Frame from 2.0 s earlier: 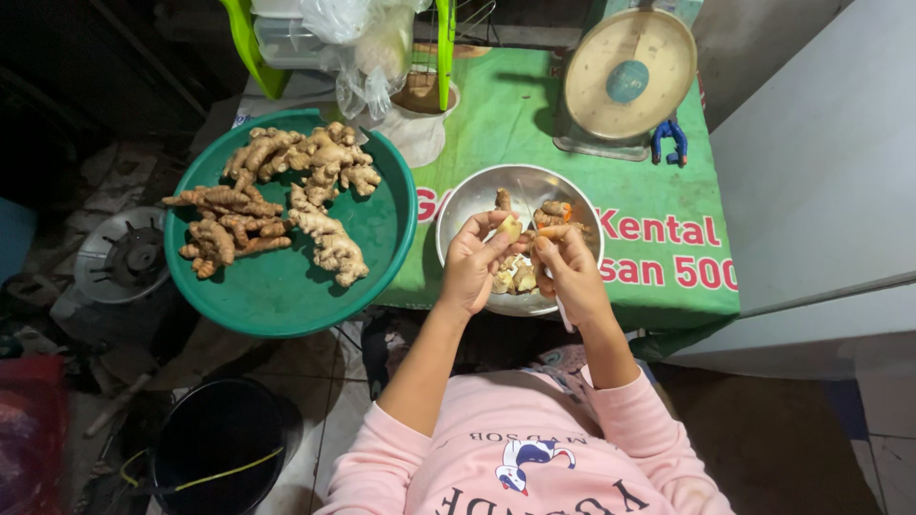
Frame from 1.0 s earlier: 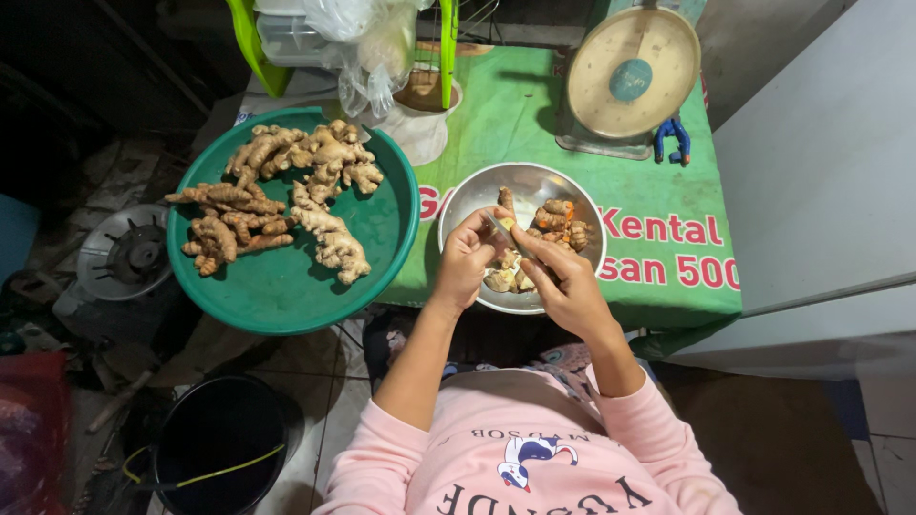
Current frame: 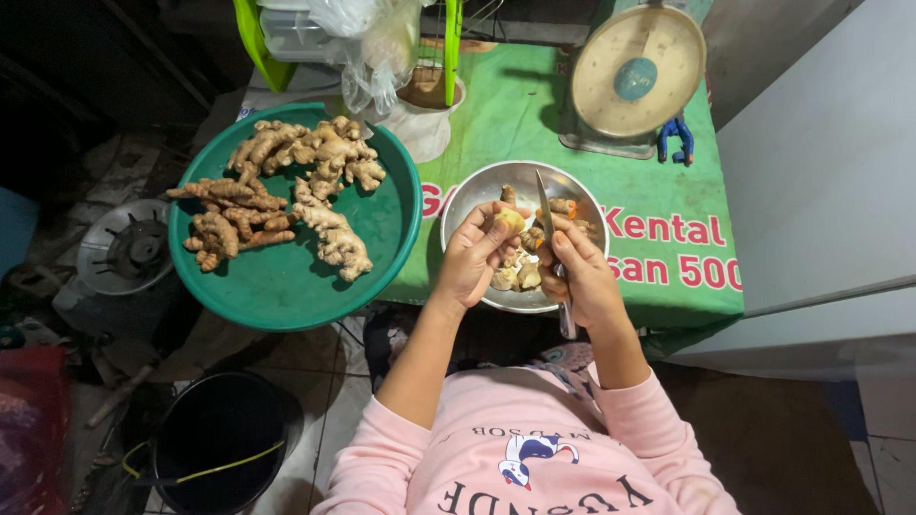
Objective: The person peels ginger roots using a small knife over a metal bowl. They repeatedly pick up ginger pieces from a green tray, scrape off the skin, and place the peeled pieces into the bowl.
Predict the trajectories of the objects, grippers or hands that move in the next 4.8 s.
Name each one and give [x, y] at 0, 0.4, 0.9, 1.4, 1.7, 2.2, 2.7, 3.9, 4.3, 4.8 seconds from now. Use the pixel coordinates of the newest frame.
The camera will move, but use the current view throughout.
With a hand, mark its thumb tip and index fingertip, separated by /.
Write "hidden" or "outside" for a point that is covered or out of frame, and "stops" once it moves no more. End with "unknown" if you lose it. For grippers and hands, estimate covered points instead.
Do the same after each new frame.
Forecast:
small knife: [554, 252] [546, 254] [534, 260] [529, 254] [540, 258] [538, 259] [529, 257] [558, 251] [550, 253] [533, 259]
right hand: [560, 238]/[544, 222] [542, 248]/[544, 220] [525, 266]/[520, 228] [523, 261]/[516, 233] [551, 249]/[536, 230] [534, 259]/[531, 221] [526, 265]/[520, 229] [567, 237]/[552, 216] [549, 245]/[552, 225] [525, 266]/[522, 227]

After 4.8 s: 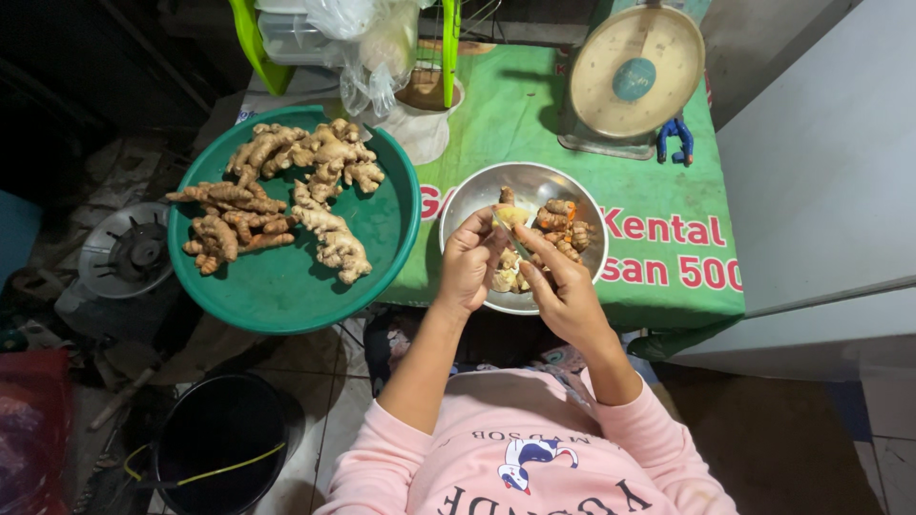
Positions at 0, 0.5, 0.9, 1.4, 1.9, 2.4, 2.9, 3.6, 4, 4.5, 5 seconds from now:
small knife: [531, 260] [530, 257] [536, 257] [534, 260] [534, 264] [533, 263] [528, 257] [545, 253] [534, 258] [534, 257] [547, 251]
right hand: [523, 268]/[519, 228] [524, 263]/[516, 233] [544, 249]/[532, 223] [529, 262]/[533, 241] [527, 267]/[522, 228] [529, 270]/[524, 230] [524, 261]/[522, 225] [537, 249]/[545, 231] [525, 263]/[525, 228] [524, 257]/[532, 217] [542, 251]/[545, 213]

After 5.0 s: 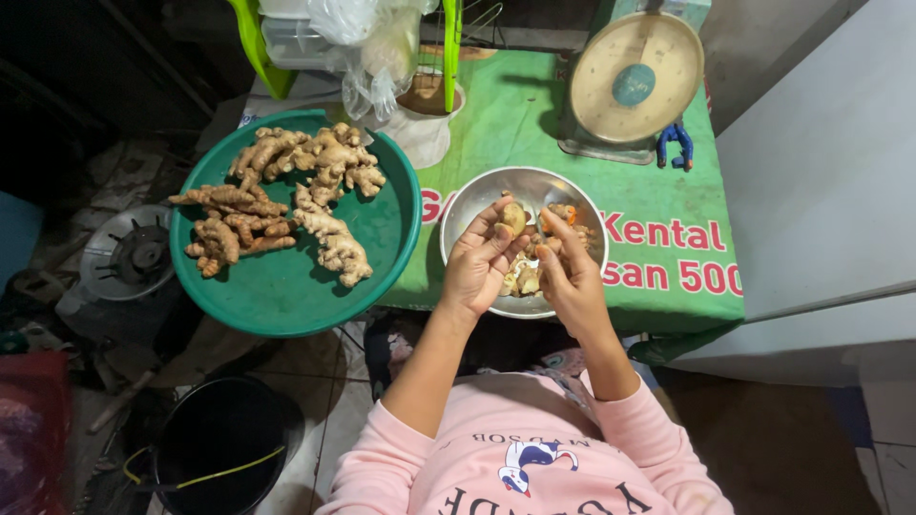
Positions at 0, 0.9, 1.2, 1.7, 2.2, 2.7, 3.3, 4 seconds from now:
small knife: [547, 253] [530, 262] [530, 258] [550, 253] [541, 254] [537, 260] [532, 255] [532, 254]
left hand: [505, 229]/[508, 201] [508, 237]/[509, 203] [507, 232]/[508, 205] [505, 226]/[507, 201] [522, 242]/[513, 196] [512, 246]/[512, 205] [514, 232]/[511, 203] [515, 235]/[513, 205]
right hand: [541, 254]/[545, 216] [522, 264]/[519, 234] [525, 261]/[520, 232] [549, 247]/[546, 218] [539, 258]/[547, 221] [533, 265]/[538, 219] [527, 259]/[534, 215] [528, 259]/[532, 217]

